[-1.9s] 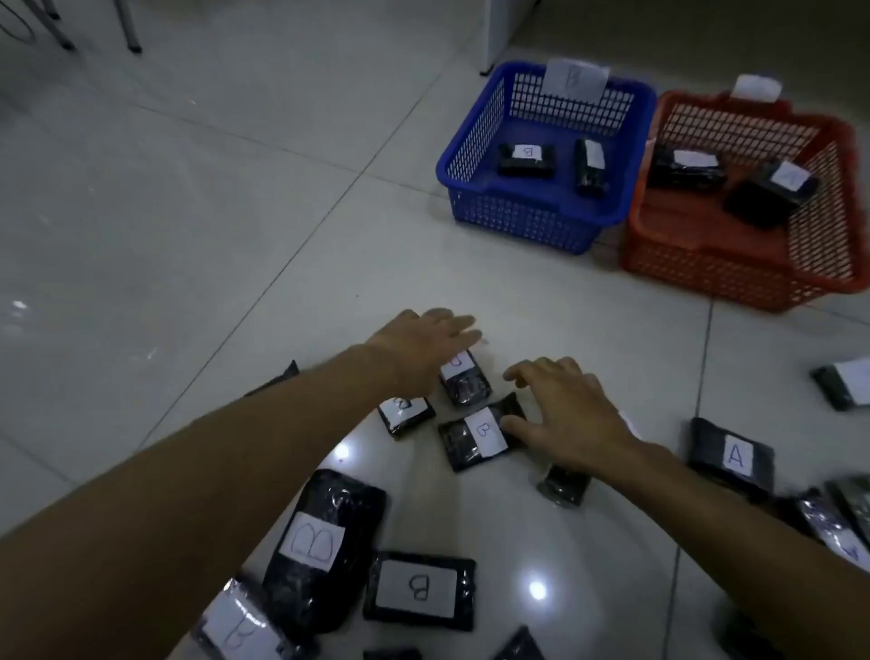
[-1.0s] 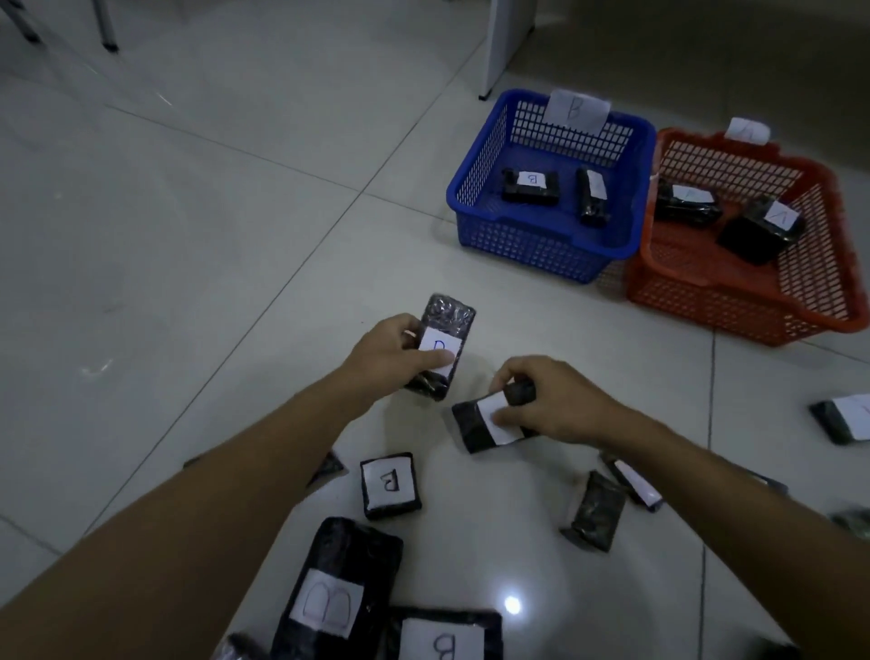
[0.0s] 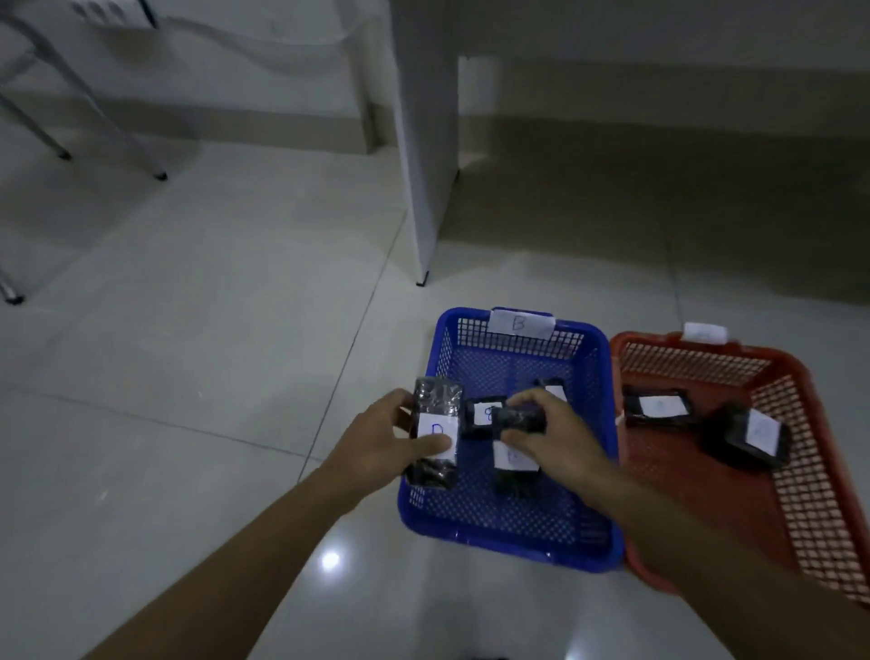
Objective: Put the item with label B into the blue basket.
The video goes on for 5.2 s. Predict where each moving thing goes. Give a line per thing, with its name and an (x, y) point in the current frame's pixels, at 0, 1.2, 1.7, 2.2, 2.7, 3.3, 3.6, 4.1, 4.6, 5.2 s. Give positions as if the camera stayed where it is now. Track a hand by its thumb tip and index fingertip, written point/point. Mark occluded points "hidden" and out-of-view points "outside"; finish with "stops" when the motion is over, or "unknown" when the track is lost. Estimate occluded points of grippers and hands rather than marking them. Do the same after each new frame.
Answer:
shiny black packet with blue B label: (436, 433) (458, 337) (452, 340) (451, 347) (470, 370) (468, 377) (471, 355) (462, 378) (450, 388) (452, 394)
flat black packet with blue B label: (517, 449) hidden hidden (552, 425) (541, 416) (529, 407) (523, 402) (489, 398) hidden hidden
small black packet with blue B label: (485, 415) (497, 381) (487, 361) (488, 350) hidden hidden hidden (472, 346) stops
long black packet with red-lettered label: (552, 393) hidden hidden hidden (531, 374) (514, 348) (522, 347) stops
left hand: (449, 441)/(431, 414) (467, 340)/(463, 310) (461, 344)/(461, 312) (460, 354)/(464, 317) (484, 382)/(480, 342) (477, 392)/(480, 352) (482, 367)/(476, 325) (470, 364)/(458, 346) (449, 367)/(449, 321) (451, 370)/(451, 317)
right hand: (502, 433)/(505, 412) (496, 384)/(513, 354) (478, 376)/(492, 349) (484, 360)/(500, 335) (541, 401)/(558, 367) (539, 365)/(531, 331) (505, 376)/(515, 358) (460, 420)/(482, 345) (449, 426)/(462, 358) (450, 426)/(459, 371)

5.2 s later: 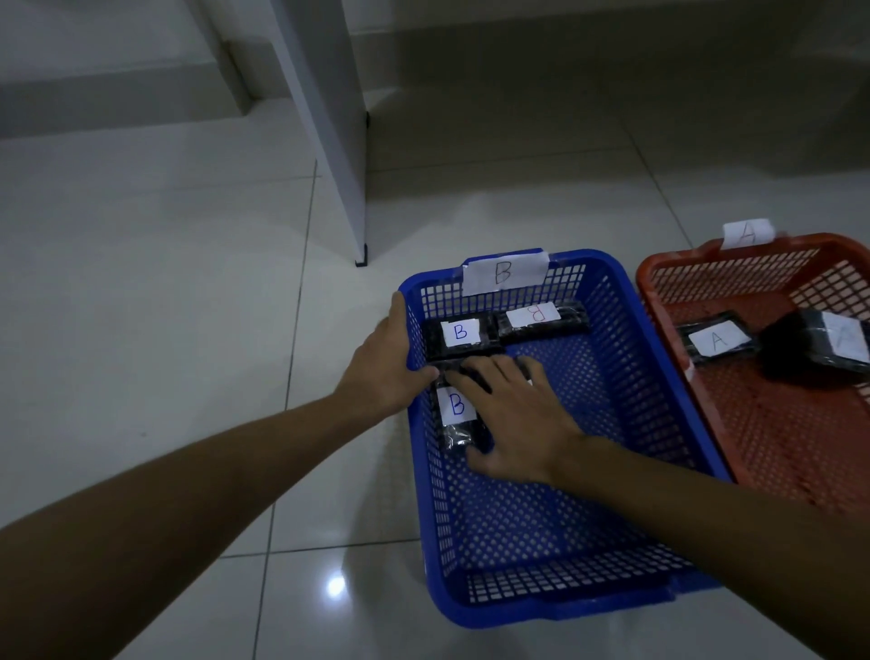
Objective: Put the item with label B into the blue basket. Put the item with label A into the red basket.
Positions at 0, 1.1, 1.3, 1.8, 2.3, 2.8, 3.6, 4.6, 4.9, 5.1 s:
small black packet with red A label: hidden hidden hidden outside outside outside (584, 480) (505, 452) (514, 415) (532, 397)
dark packet with rounded red A label: hidden hidden hidden outside outside outside (777, 462) (544, 340) stops
left hand: (440, 370)/(419, 295) (439, 355)/(406, 294) (461, 347)/(447, 320) (777, 565)/(738, 535) outside outside (570, 494)/(613, 479) (493, 455)/(513, 429) (502, 422)/(508, 392) (521, 408)/(520, 384)
right hand: (461, 449)/(451, 368) (493, 381)/(515, 338) (521, 341)/(531, 313) (818, 392)/(839, 367) outside outside (778, 460)/(783, 451) (548, 338)/(566, 343) (555, 336)/(557, 359) (541, 394)/(534, 396)

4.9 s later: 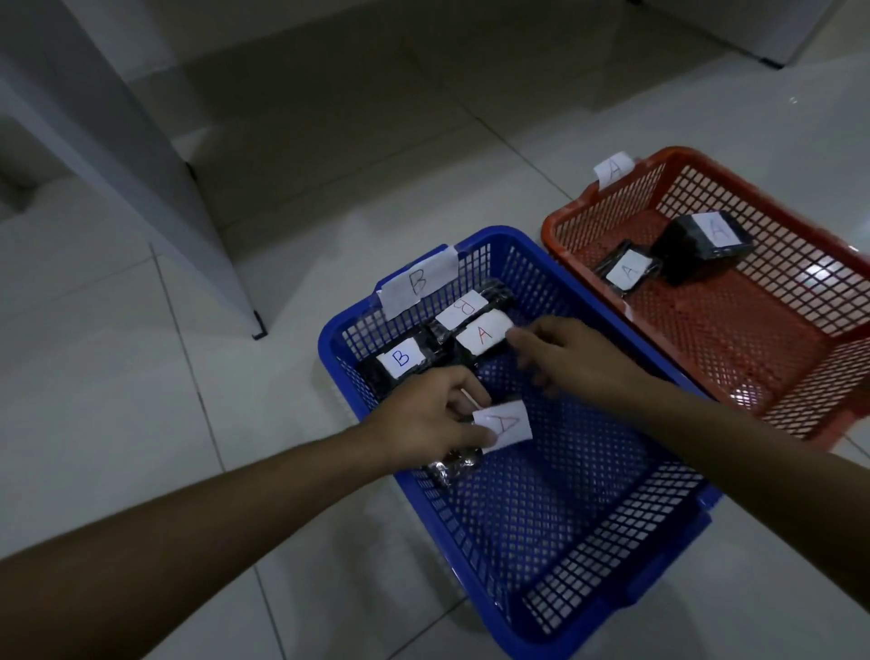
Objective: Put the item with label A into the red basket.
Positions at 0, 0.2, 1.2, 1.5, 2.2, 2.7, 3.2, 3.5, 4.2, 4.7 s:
small black packet with red A label: (500, 426) (510, 400) (644, 309) (618, 304) (624, 309) stops
black cube package with red A label: (704, 244) (704, 244) (704, 244) (704, 244) (711, 246) (658, 215) stops
left hand: (495, 441)/(485, 407) (506, 418)/(492, 392) (604, 263)/(592, 207) (607, 259)/(597, 199) (627, 256)/(642, 203) (638, 282)/(633, 197) (583, 259)/(540, 209) (598, 271)/(561, 231) outside outside
right hand: (505, 332)/(512, 351) (519, 396)/(510, 399) (643, 294)/(631, 296) (613, 291)/(610, 293) (752, 226)/(797, 233) (675, 212)/(692, 201) (661, 262)/(668, 263) (620, 344)/(628, 314) outside outside

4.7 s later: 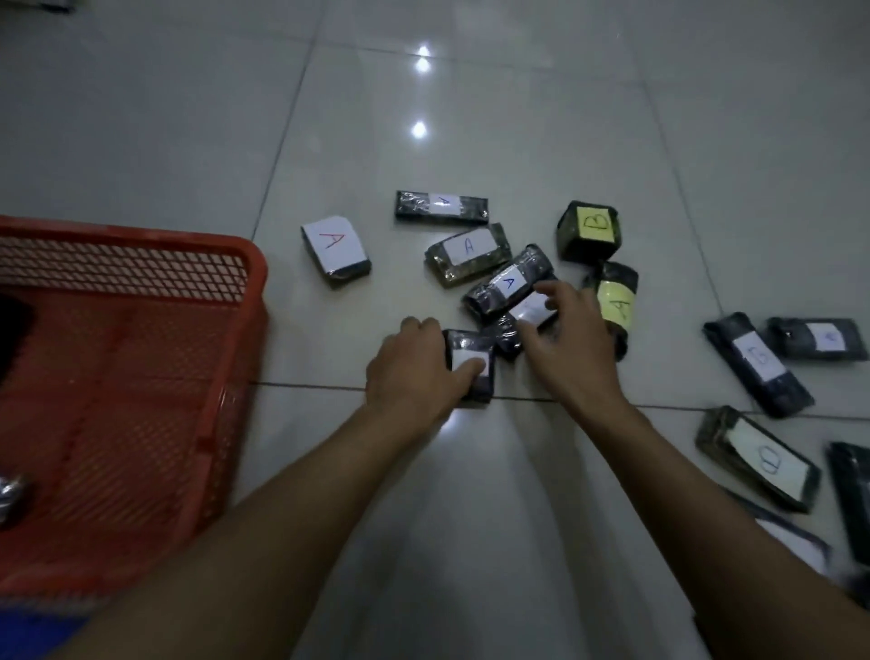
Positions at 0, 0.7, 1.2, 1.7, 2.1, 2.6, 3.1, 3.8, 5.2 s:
square black packet with blue A label: (469, 365) (384, 336) outside outside outside outside (31, 347) (52, 371) (52, 371)
long shiny black packet with blue A label: (508, 282) (473, 278) (17, 286) (66, 407) (33, 437) outside outside outside hidden
dark packet with large red A label: (336, 249) (336, 249) (336, 249) (336, 249) (336, 249) (336, 249) (336, 249) (336, 249) (350, 264)
left hand: (483, 360)/(438, 343) (388, 329)/(373, 283) outside outside outside outside outside outside (358, 258)/(358, 204)
right hand: (523, 316)/(535, 285) (468, 273)/(511, 205) outside outside/(33, 387) outside outside outside (73, 469)/(83, 346) (433, 267)/(502, 213)

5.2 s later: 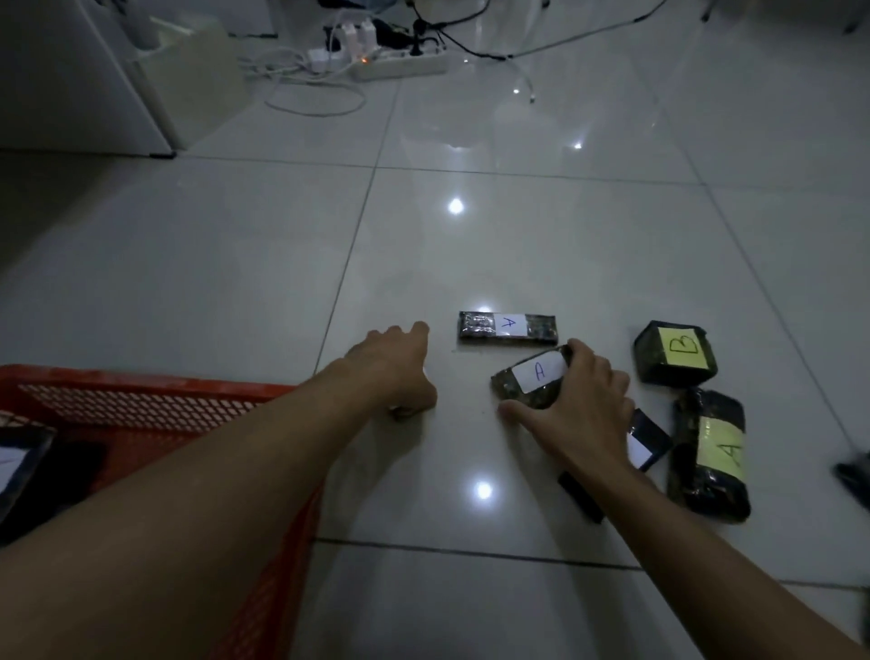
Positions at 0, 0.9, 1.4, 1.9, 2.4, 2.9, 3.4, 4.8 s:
long shiny black packet with blue A label: hidden (110, 596) (110, 596) (110, 596) (110, 596) (110, 596) (99, 613) (56, 628)
dark packet with large red A label: (412, 397) outside outside outside outside (77, 593) outside outside
olive packet with blue A label: (536, 376) (225, 395) (86, 455) (147, 464) (84, 499) stops
left hand: (422, 394)/(420, 332) (31, 417)/(7, 398) outside outside outside outside/(23, 516) outside/(56, 611) (52, 633)/(49, 593)
right hand: (501, 402)/(572, 341) (211, 469)/(249, 321) outside/(183, 416) (170, 474)/(200, 440) (86, 487)/(120, 427) (127, 550)/(161, 476) outside/(147, 644) outside/(170, 647)

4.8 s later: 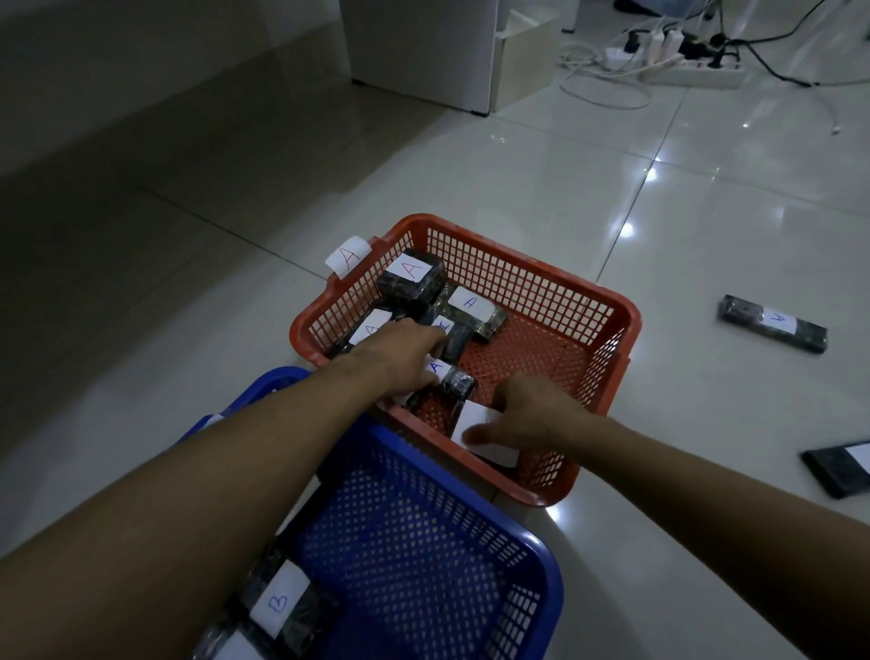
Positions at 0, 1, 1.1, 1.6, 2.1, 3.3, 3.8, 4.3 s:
dark packet with large red A label: (485, 434) (469, 432) (469, 434) (470, 436) (453, 417) (461, 430) stops
long flat black packet with white label: (841, 467) (841, 467) (841, 467) (841, 467) (841, 467) (841, 467) (841, 467) (863, 482)
left hand: (439, 377)/(438, 355) (362, 346)/(326, 277) (356, 342)/(324, 284) (362, 346)/(327, 286) (375, 352)/(338, 287) (641, 382)/(627, 339) outside/(849, 469) outside/(847, 458)
right hand: (466, 430)/(493, 419) (451, 414)/(481, 409) (454, 412)/(484, 410) (462, 405)/(482, 415) (454, 410)/(482, 382) (784, 381)/(779, 369) outside outside

